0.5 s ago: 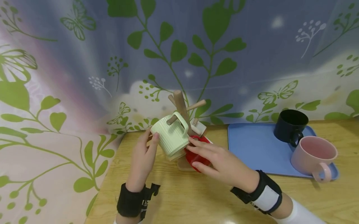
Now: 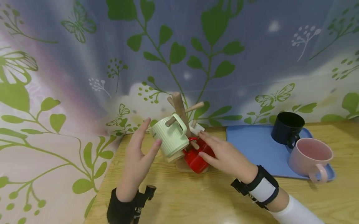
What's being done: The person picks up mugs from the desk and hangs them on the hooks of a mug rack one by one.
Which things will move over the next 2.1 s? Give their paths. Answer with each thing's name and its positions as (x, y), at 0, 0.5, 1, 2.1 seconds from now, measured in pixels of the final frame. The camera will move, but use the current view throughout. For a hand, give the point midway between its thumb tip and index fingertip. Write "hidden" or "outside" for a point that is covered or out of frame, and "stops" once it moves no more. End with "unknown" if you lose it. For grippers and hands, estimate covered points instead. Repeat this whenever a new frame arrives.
wooden mug rack: (183, 119) (183, 119) (183, 118) (191, 119)
left hand: (158, 125) (179, 107) (178, 108) (183, 104)
right hand: (197, 142) (194, 145) (193, 148) (185, 156)

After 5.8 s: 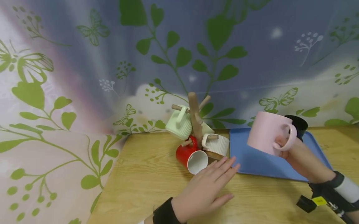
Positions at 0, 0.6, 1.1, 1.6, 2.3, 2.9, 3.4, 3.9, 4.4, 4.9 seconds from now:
pink mug: (270, 133) (236, 122) (228, 107) (220, 109) (217, 116) (212, 114) stops
left hand: (233, 177) (231, 153) (226, 133) (217, 131) (212, 136) (211, 141) (211, 163) (212, 178) (228, 192) unknown
right hand: (267, 134) (238, 121) (232, 105) (223, 107) (218, 113) (214, 112) (216, 110) (233, 147) (242, 162) (259, 159)

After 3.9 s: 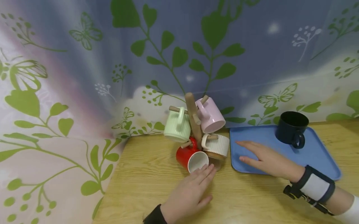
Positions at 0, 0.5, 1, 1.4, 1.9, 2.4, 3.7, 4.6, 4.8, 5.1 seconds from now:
black mug: (292, 129) (292, 129) (292, 129) (292, 129) (292, 125) (286, 131) (236, 181) (210, 167) (202, 160) (200, 153)
left hand: (213, 180) (229, 193) unknown
right hand: (233, 147) (243, 162) (261, 159) (290, 135) (295, 136) (294, 142) (248, 166) (229, 156) (226, 157) (217, 155)

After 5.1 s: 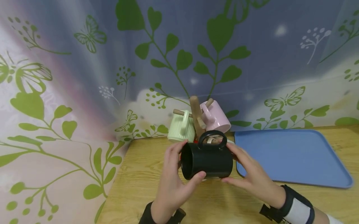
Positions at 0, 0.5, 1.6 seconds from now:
black mug: (207, 159) (204, 149) hidden
left hand: (196, 152) (187, 146) unknown
right hand: (222, 159) (219, 149) unknown

